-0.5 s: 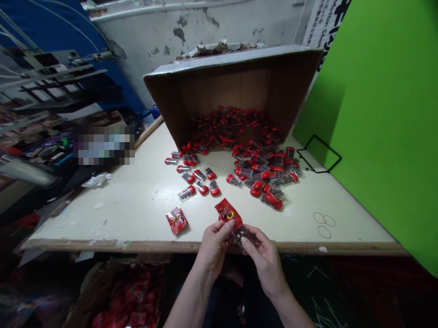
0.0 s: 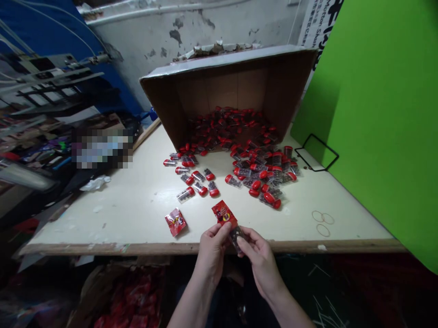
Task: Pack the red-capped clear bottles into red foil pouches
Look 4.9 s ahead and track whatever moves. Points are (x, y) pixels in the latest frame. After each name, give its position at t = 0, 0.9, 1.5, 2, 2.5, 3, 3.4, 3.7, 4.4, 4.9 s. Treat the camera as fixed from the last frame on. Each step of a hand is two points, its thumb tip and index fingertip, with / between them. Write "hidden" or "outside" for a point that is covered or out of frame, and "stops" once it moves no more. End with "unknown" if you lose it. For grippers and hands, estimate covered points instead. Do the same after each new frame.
red foil pouch: (224, 216) (219, 217) (223, 218) (222, 223) (229, 228) (152, 260) hidden hidden hidden hidden
red-capped clear bottle: (235, 234) (229, 234) (232, 232) (229, 234) (232, 234) (154, 264) hidden hidden hidden hidden
red foil pouch: hidden hidden hidden hidden hidden (225, 230) (225, 230) (225, 230) (217, 226) (218, 224)
red-capped clear bottle: (272, 190) (272, 190) (272, 190) (272, 190) (272, 190) (272, 190) (270, 191) (254, 211) (232, 213) (244, 221)
left hand: (231, 223)/(234, 222) (228, 222)/(233, 220) (228, 223)/(234, 226) (225, 223)/(234, 227) (233, 234)/(241, 236) (162, 268)/(164, 265) (151, 291)/(147, 295) (219, 230)/(213, 233) (216, 223)/(212, 228) (222, 219)/(222, 223)
right hand: (239, 237)/(235, 228) (234, 239)/(233, 233) (236, 239)/(238, 234) (232, 245)/(238, 230) (235, 246)/(241, 229) (271, 208)/(268, 202) (280, 196)/(271, 189) (254, 216)/(252, 209) (230, 218)/(229, 218) (241, 229)/(237, 224)

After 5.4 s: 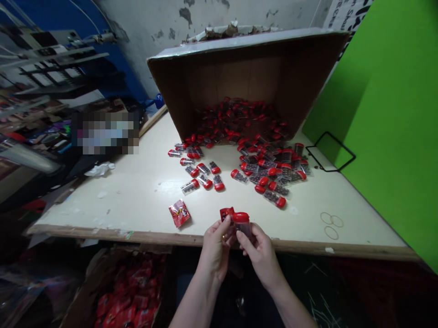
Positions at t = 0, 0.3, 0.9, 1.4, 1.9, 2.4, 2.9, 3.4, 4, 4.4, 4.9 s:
red foil pouch: (227, 219) (220, 211) (223, 212) (220, 210) (222, 211) (223, 211) (222, 211) (223, 211) (234, 210) (232, 212) (229, 216)
red-capped clear bottle: (242, 225) (246, 227) (238, 231) (244, 229) (242, 228) (242, 229) (241, 231) (243, 229) (244, 229) (243, 231) (241, 235)
left hand: (230, 217)/(234, 218) (221, 207)/(223, 210) (224, 210)/(223, 213) (220, 209)/(220, 209) (222, 208)/(224, 208) (222, 207)/(224, 207) (222, 207)/(224, 207) (223, 209)/(224, 208) (236, 215)/(237, 215) (240, 220)/(241, 215) (238, 224)/(243, 227)
right hand: (238, 233)/(234, 229) (242, 236)/(240, 230) (235, 239)/(233, 237) (240, 237)/(239, 236) (238, 237)/(237, 234) (239, 238)/(238, 233) (239, 238)/(238, 230) (240, 236)/(239, 229) (240, 236)/(237, 232) (240, 239)/(239, 240) (238, 242)/(238, 246)

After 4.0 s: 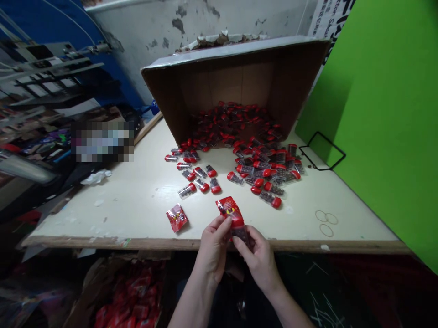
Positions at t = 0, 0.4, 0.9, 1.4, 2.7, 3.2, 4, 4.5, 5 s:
red foil pouch: (229, 212) (228, 214) (225, 218) (227, 219) (217, 217) (223, 218) (221, 222) (215, 222) (219, 226)
red-capped clear bottle: (239, 230) (237, 232) (236, 236) (234, 238) (229, 235) (231, 236) (229, 238) (227, 240) (229, 245)
left hand: (231, 217)/(233, 217) (235, 222)/(237, 217) (234, 226)/(240, 228) (235, 229)/(239, 233) (227, 224)/(233, 225) (228, 226)/(236, 231) (225, 227)/(232, 228) (225, 231)/(231, 226) (225, 235)/(236, 236)
right hand: (236, 237)/(234, 233) (237, 240)/(235, 241) (234, 244)/(235, 248) (233, 243)/(234, 249) (232, 241)/(233, 252) (233, 239)/(232, 253) (233, 243)/(234, 259) (230, 247)/(237, 263) (232, 246)/(232, 263)

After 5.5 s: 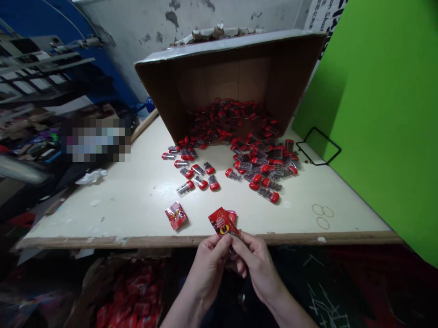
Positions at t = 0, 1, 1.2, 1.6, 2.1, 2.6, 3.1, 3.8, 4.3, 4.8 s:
red foil pouch: (223, 224) (221, 225) (221, 227) (224, 231) (222, 230) (207, 233) (174, 264) (195, 232) (227, 247) (242, 234)
red-capped clear bottle: (230, 238) (227, 235) (228, 238) (230, 240) (227, 236) (209, 241) (176, 276) (199, 236) (228, 255) (241, 241)
left hand: (231, 234)/(236, 245) (221, 225)/(227, 234) (222, 225)/(229, 232) (226, 230)/(232, 236) (227, 232)/(231, 231) (204, 229)/(215, 231) (181, 251)/(179, 262) (194, 233)/(204, 232) (229, 247)/(236, 246) (231, 251)/(234, 244)
right hand: (232, 240)/(230, 253) (227, 246)/(227, 248) (230, 249)/(235, 252) (229, 248)/(242, 253) (231, 241)/(229, 230) (225, 255)/(224, 253) (204, 274)/(194, 270) (229, 262)/(219, 263) (228, 232)/(226, 231) (245, 219)/(238, 222)

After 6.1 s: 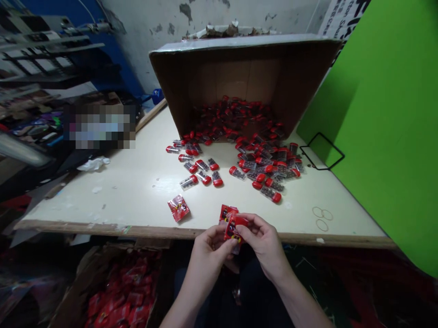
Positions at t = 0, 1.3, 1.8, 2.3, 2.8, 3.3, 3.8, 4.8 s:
red foil pouch: (227, 213) (227, 213) (227, 213) (229, 216) (234, 216) (226, 213) (224, 212) (222, 203)
red-capped clear bottle: (271, 194) (273, 191) (267, 202) (259, 208) (252, 205) (239, 207) (239, 207) (240, 224)
right hand: (238, 226)/(236, 217) (271, 195)/(270, 189) (265, 204)/(265, 202) (266, 210)/(258, 210) (246, 211)/(249, 205) (232, 211)/(235, 207) (232, 208)/(235, 206) (236, 231)/(236, 226)

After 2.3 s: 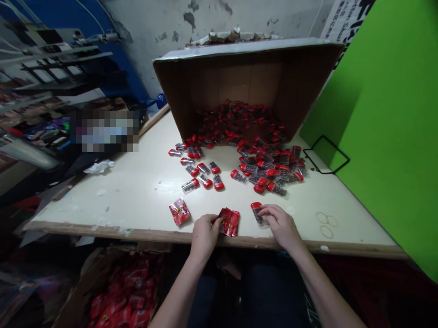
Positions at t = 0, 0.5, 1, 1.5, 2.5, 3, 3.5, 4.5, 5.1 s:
red foil pouch: (229, 221) (232, 222) (223, 219) (221, 218) (219, 208) (223, 209) (226, 211) (232, 211) (228, 209)
red-capped clear bottle: (259, 213) (252, 210) (238, 212) (238, 212) (238, 230) (237, 230) (240, 228) (240, 232) (238, 228)
left hand: (222, 218)/(224, 224) (225, 218)/(223, 223) (218, 216)/(219, 224) (218, 215)/(220, 221) (221, 205)/(222, 207) (226, 208)/(224, 211) (230, 213)/(233, 212) (238, 222)/(244, 219) (237, 221)/(241, 220)
right hand: (268, 215)/(259, 215) (247, 215)/(250, 210) (233, 215)/(236, 212) (232, 212)/(236, 211) (236, 237)/(237, 231) (236, 234)/(235, 231) (236, 232)/(236, 227) (236, 235)/(234, 240) (234, 235)/(234, 238)

